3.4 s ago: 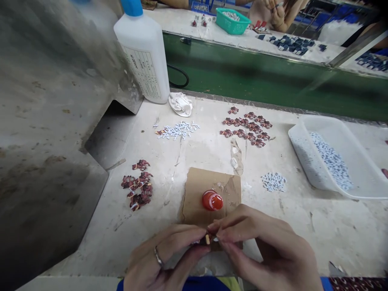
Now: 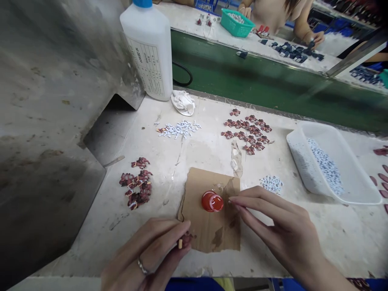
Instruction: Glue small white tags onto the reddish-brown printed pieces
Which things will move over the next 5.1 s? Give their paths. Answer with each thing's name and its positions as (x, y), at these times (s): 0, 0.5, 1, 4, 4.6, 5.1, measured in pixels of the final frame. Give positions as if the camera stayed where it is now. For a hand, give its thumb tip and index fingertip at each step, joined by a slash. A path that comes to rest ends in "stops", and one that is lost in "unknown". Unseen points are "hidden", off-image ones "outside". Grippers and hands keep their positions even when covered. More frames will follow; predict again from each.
reddish-brown printed piece: (184, 242) (182, 239) (203, 243) (273, 136) stops
small white tag: (230, 201) (222, 203) (223, 228) hidden hidden hidden
small white tag: hidden hidden hidden (258, 207) (255, 209) (224, 204)
left hand: (181, 241)/(190, 227) (180, 240)/(184, 233) (204, 248)/(206, 241) unknown
right hand: (240, 207)/(231, 206) (233, 207)/(226, 210) (233, 232)/(226, 233) (270, 209)/(262, 206) (262, 214)/(259, 215) (232, 206)/(226, 207)

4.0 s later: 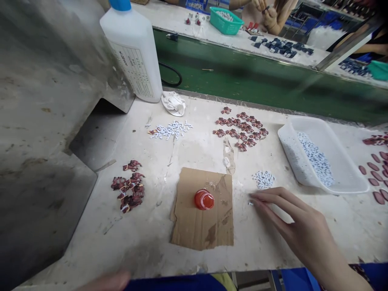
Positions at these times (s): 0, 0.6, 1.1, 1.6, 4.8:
reddish-brown printed piece: hidden hidden (174, 243) (186, 238) (212, 115)
small white tag: (250, 203) (248, 205) (215, 202) (217, 203) hidden
right hand: (261, 204)/(255, 201) (254, 209)/(251, 211) (223, 204)/(216, 205) (226, 208)/(220, 208) (265, 209)/(260, 209)

